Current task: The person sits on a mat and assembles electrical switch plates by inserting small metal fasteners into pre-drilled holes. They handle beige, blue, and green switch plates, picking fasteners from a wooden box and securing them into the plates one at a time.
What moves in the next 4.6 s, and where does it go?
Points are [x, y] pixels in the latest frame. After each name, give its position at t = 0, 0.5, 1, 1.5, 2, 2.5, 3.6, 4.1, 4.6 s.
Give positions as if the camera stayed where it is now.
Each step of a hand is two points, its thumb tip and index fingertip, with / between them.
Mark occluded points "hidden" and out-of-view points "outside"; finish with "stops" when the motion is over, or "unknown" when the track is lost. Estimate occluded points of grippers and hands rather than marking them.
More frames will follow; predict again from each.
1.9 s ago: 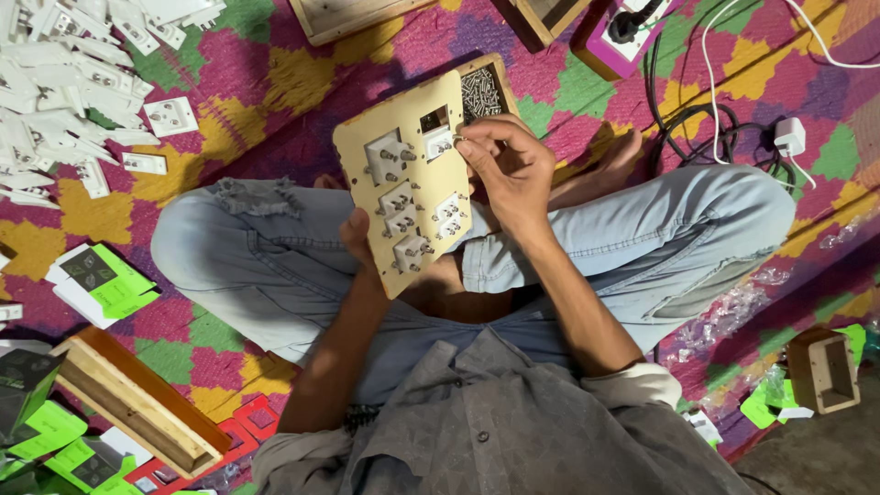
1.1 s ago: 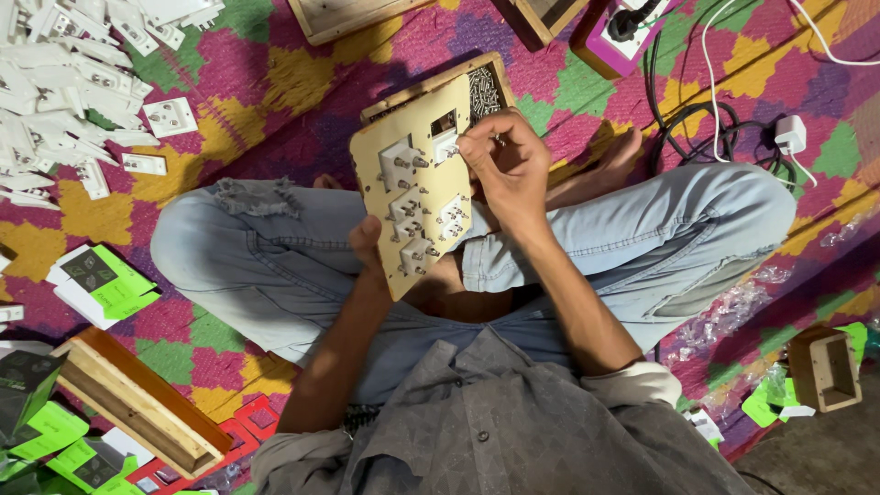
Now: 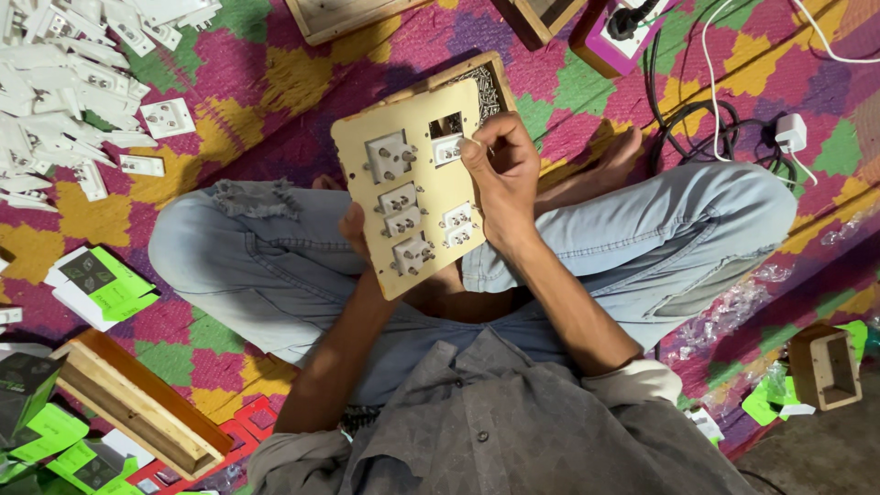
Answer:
blue and beige switch plate: [411, 186] [410, 188] [378, 179] [378, 179] [379, 180] [378, 179] [446, 135] [423, 159] [380, 157]
left hand: [353, 206]/[400, 166] [347, 200]/[402, 153] [327, 183]/[378, 114] [330, 186]/[377, 108] [337, 190]/[378, 107] [342, 199]/[374, 110] [419, 167]/[361, 114] [395, 147]/[387, 138] [361, 149]/[347, 145]
right hand: [464, 143]/[479, 143] [447, 166]/[480, 153] [434, 189]/[440, 163] [441, 190]/[462, 135] [436, 184]/[467, 152] [433, 187]/[453, 151] [495, 142]/[488, 107] [499, 143]/[474, 118] [499, 137]/[481, 122]

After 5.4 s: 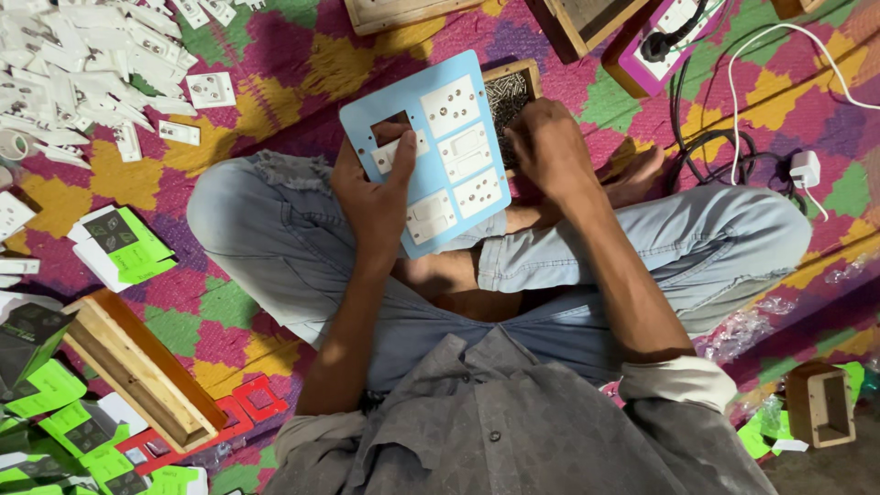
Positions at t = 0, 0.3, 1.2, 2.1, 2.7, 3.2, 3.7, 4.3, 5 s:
blue and beige switch plate: [428, 153] [433, 154] [449, 158] [454, 160] [455, 159] [455, 160] [448, 163] [447, 206] [397, 151]
small metal screw: hidden [518, 122] [455, 154] [458, 158] [460, 155] [459, 158] hidden hidden hidden
left hand: [410, 135]/[400, 132] [419, 138]/[409, 133] [446, 151]/[429, 137] [452, 155]/[438, 139] [455, 156]/[439, 137] [452, 154]/[435, 138] [448, 153]/[432, 138] [446, 173]/[436, 164] [381, 133]/[366, 128]
right hand: [517, 137]/[521, 131] [520, 118]/[524, 118] [467, 154]/[464, 147] [477, 154]/[467, 151] [485, 154]/[467, 147] [478, 153]/[467, 149] [470, 162]/[469, 140] [479, 189]/[478, 172] [500, 132]/[492, 106]

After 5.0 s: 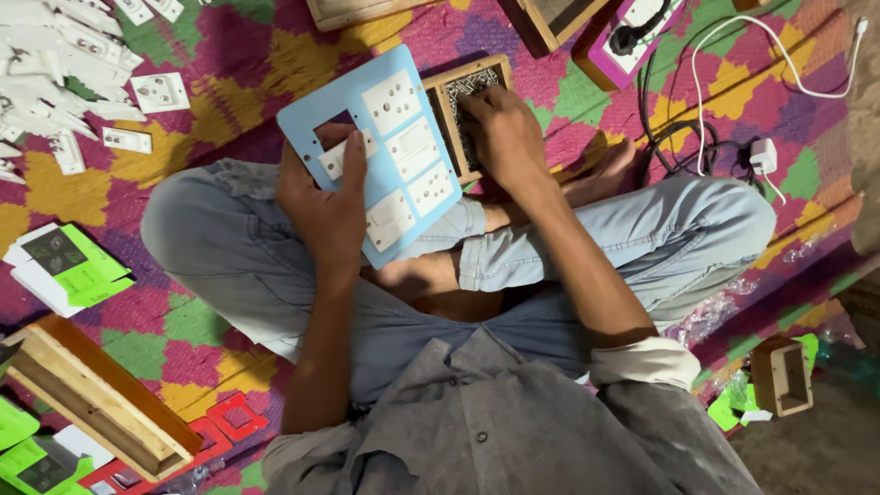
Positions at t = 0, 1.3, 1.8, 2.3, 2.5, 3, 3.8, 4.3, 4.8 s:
blue and beige switch plate: [374, 154] [407, 156] [416, 169] [413, 172] [412, 170] [419, 164] [484, 154] [482, 148] [246, 115]
left hand: [356, 136]/[340, 133] [405, 152]/[389, 139] [420, 163]/[403, 144] [418, 164]/[402, 145] [415, 161]/[401, 142] [400, 144]/[373, 123] [491, 244]/[468, 135] [489, 239]/[455, 133] [270, 223]/[263, 148]
right hand: [474, 128]/[464, 102] [424, 153]/[429, 145] [419, 166]/[432, 69] [416, 166]/[413, 93] [411, 165]/[413, 95] [459, 124]/[454, 102] [526, 96]/[505, 120] [543, 83]/[502, 112] [432, 153]/[414, 131]

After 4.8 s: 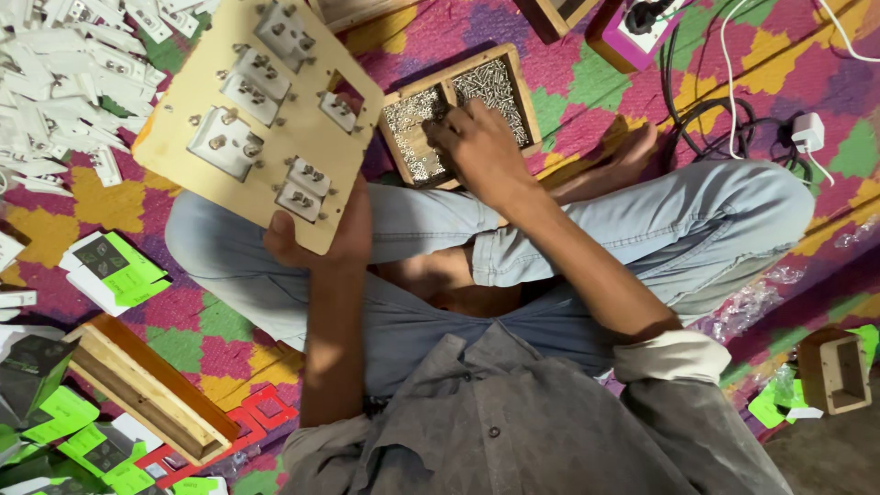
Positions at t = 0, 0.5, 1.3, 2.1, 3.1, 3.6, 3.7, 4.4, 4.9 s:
blue and beige switch plate: [261, 117] [322, 122] [428, 119] [451, 130] [491, 126] [483, 98] [486, 98] [506, 104] [500, 115]
left hand: [286, 222]/[280, 148] [314, 217]/[331, 147] [435, 234]/[412, 130] [445, 244]/[432, 126] [502, 232]/[469, 105] [484, 217]/[457, 88] [485, 221]/[461, 91] [502, 222]/[487, 87] [507, 215]/[479, 91]
right hand: [449, 148]/[431, 126] [445, 148]/[430, 138] [482, 131]/[488, 115] [476, 123]/[479, 119] [500, 122]/[510, 101] [506, 104]/[512, 87] [506, 103]/[510, 88] [525, 78]/[533, 70] [517, 88]/[512, 86]

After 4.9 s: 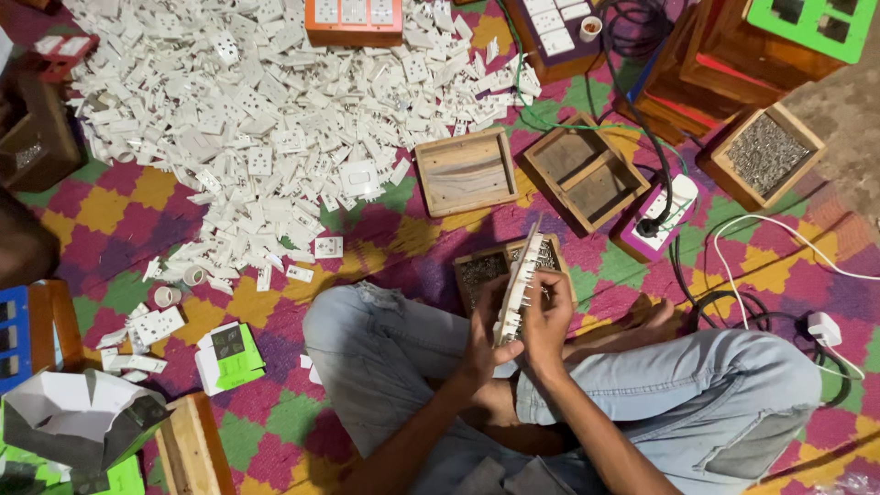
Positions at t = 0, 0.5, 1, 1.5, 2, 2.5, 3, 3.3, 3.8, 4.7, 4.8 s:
blue and beige switch plate: [518, 285] [511, 284] [515, 289] [518, 299] [514, 306] [521, 307] [524, 315] [520, 310] [512, 294] [513, 273] [512, 273]
left hand: [522, 345]/[508, 275] [504, 346]/[505, 282] [513, 354]/[507, 282] [514, 363]/[509, 285] [521, 369]/[504, 285] [526, 371]/[510, 290] [530, 382]/[516, 298] [529, 379]/[508, 296] [526, 349]/[499, 279] [513, 329]/[500, 273] [511, 332]/[502, 276]
right hand: [531, 278]/[529, 279] [524, 288]/[524, 281] [530, 285]/[531, 278] [534, 283]/[535, 277] [530, 294]/[532, 283] [536, 295]/[536, 284] [539, 303]/[536, 280] [534, 302]/[530, 284] [523, 294]/[522, 283] [523, 282]/[524, 274] [522, 282]/[523, 278]

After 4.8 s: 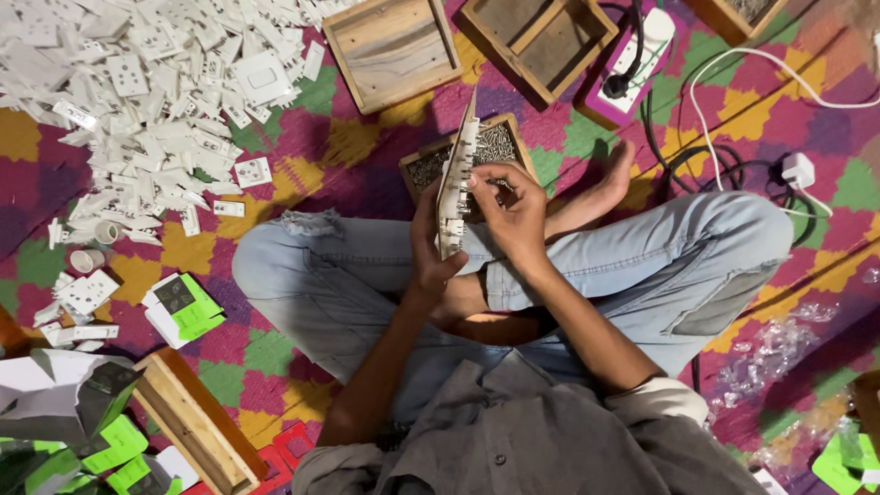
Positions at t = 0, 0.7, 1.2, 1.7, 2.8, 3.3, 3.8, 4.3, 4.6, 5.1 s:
blue and beige switch plate: [458, 175] [469, 188] [458, 189] [463, 190] [466, 187] [456, 163] [475, 176] [444, 159] [463, 163] [445, 154]
left hand: [465, 255]/[448, 177] [475, 266]/[455, 183] [474, 268]/[442, 183] [476, 268]/[449, 185] [478, 260]/[449, 175] [467, 237]/[454, 159] [480, 246]/[463, 164] [448, 239]/[442, 153] [471, 236]/[453, 152] [456, 233]/[443, 154]
right hand: [473, 180]/[474, 174] [489, 175]/[482, 179] [468, 185]/[471, 186] [485, 180]/[483, 171] [478, 171]/[482, 158] [474, 156]/[479, 150] [492, 148]/[494, 145] [464, 155]/[468, 134] [477, 146]/[482, 134] [462, 157]/[467, 150]

